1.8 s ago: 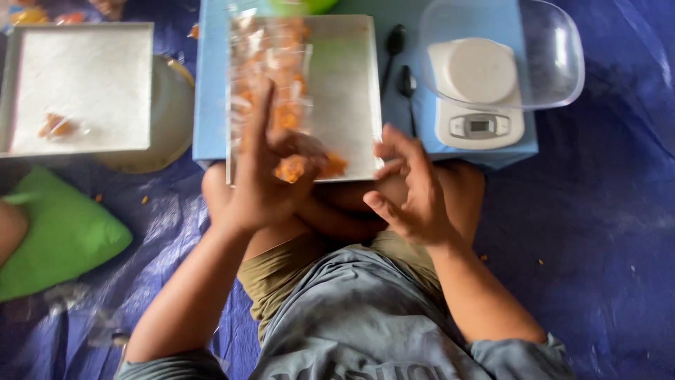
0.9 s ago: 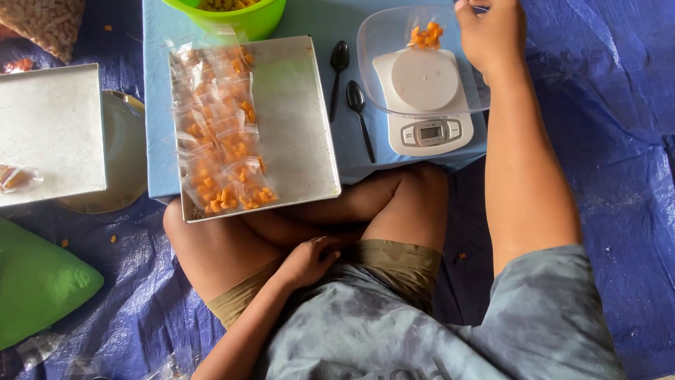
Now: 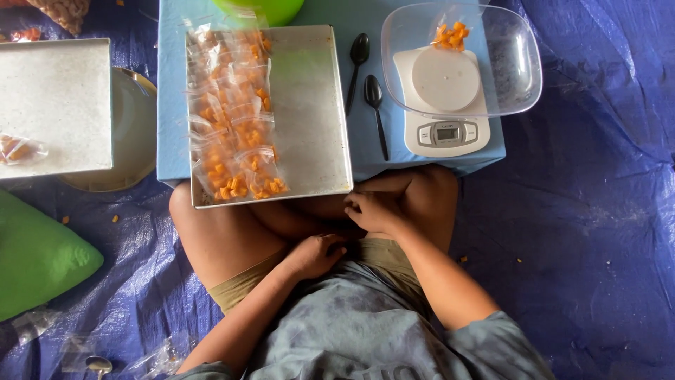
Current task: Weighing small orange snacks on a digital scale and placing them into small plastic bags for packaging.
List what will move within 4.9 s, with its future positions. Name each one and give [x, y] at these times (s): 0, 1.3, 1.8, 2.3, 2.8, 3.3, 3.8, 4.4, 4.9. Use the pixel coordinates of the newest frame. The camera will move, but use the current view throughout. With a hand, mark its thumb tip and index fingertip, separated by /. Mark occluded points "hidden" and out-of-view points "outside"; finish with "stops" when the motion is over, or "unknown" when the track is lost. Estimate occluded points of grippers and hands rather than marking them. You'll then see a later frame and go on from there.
right hand: [348, 205]/[346, 200] [349, 206]/[346, 202] [350, 205]/[347, 201] [349, 204]/[347, 201] [350, 204]/[347, 202] [350, 204]/[348, 201] [351, 204]/[348, 201] [415, 146]/[409, 162] [449, 30]/[474, 31]

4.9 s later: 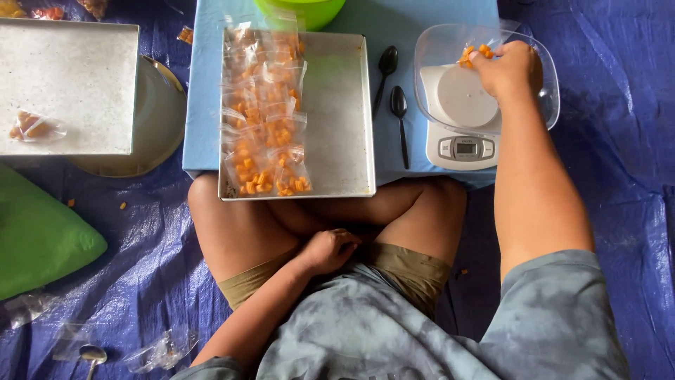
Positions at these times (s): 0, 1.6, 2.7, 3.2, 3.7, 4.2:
small clear bag of orange snacks: [476, 54] hidden outside [335, 4] [295, 132] [244, 168]

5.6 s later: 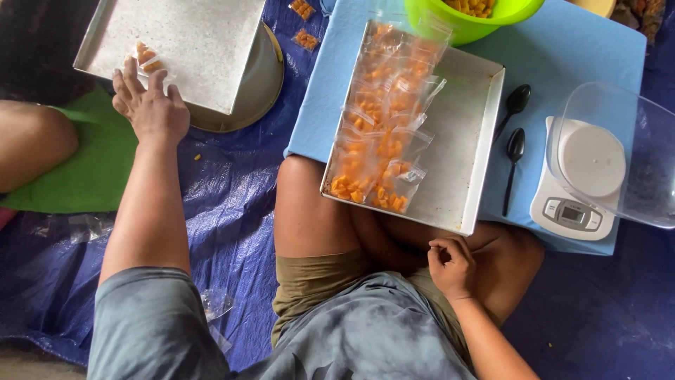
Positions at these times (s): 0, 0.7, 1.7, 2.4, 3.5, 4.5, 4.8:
small clear bag of orange snacks: [149, 60] [154, 63] [486, 185] [665, 202] [627, 136] stops
left hand: [173, 91]/[164, 76] [167, 89]/[150, 72] [423, 145]/[434, 132] [512, 301]/[529, 275] [400, 288]/[398, 280] [403, 284]/[400, 276] [402, 280]/[402, 269]
right hand: [435, 250]/[432, 244] [433, 246]/[431, 240] [457, 259]/[470, 250] [661, 190]/[674, 188] [635, 278]/[654, 280] [638, 272]/[666, 273] [638, 137]/[649, 148]

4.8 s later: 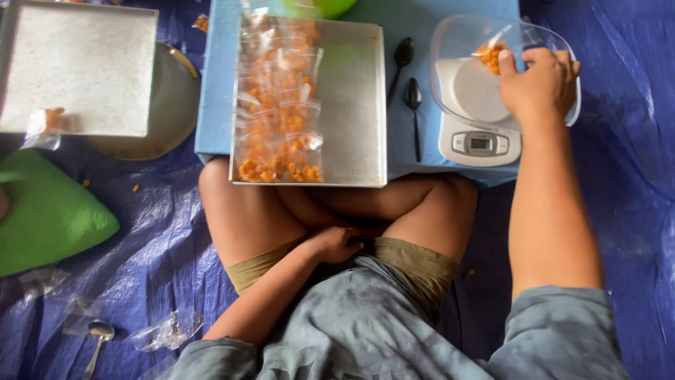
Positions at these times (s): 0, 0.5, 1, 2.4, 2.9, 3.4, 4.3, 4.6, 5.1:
small clear bag of orange snacks: [491, 56] [494, 55] [513, 27] hidden outside [409, 21] [478, 97] stops
left hand: [358, 248]/[358, 240] [357, 245]/[358, 241] [356, 247]/[357, 241] [364, 245]/[369, 238] [359, 246]/[365, 242] [358, 244]/[362, 241] [363, 238]/[362, 230] [366, 237]/[377, 206] [368, 231]/[382, 205]
right hand: [508, 54]/[524, 63] [490, 55]/[508, 75] [501, 41]/[520, 24] unknown

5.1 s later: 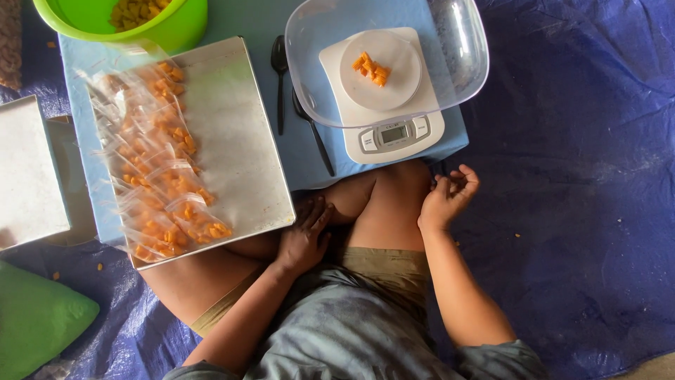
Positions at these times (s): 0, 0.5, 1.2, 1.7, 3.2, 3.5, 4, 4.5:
small clear bag of orange snacks: [371, 69] [371, 69] [382, 54] [390, 78] [189, 224] [195, 219] [215, 219] [215, 219]
small clear bag of orange snacks: [4, 239] [4, 239] [4, 239] [4, 239] [4, 239] [4, 239] [4, 239] outside
left hand: [330, 237]/[333, 207] [325, 223]/[332, 207] [323, 221]/[330, 205] [329, 223]/[334, 215] [119, 252]/[80, 249] [45, 267]/[24, 272] [31, 236]/outside outside
right hand: [442, 182]/[460, 168] [495, 138]/[519, 127] [395, 38]/[416, 32] [387, 63]/[408, 37] [182, 241]/[186, 222] [180, 246]/[185, 216] [202, 223]/[193, 196] [221, 206]/[210, 191]

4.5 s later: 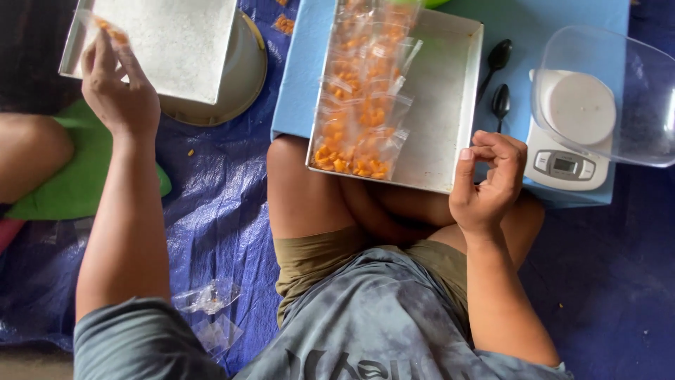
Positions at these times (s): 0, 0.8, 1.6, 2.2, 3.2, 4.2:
small clear bag of orange snacks: [107, 30] [509, 206] [584, 67] [588, 76] [588, 73] outside
left hand: [123, 48]/[102, 28] [527, 199]/[546, 203] [421, 249]/[432, 241] [417, 251]/[422, 243] [412, 248]/[412, 238] [405, 249]/[403, 246]
right hand: [467, 152]/[478, 136] [529, 203]/[540, 195] [646, 38]/[642, 50] outside [583, 79]/[618, 75] outside

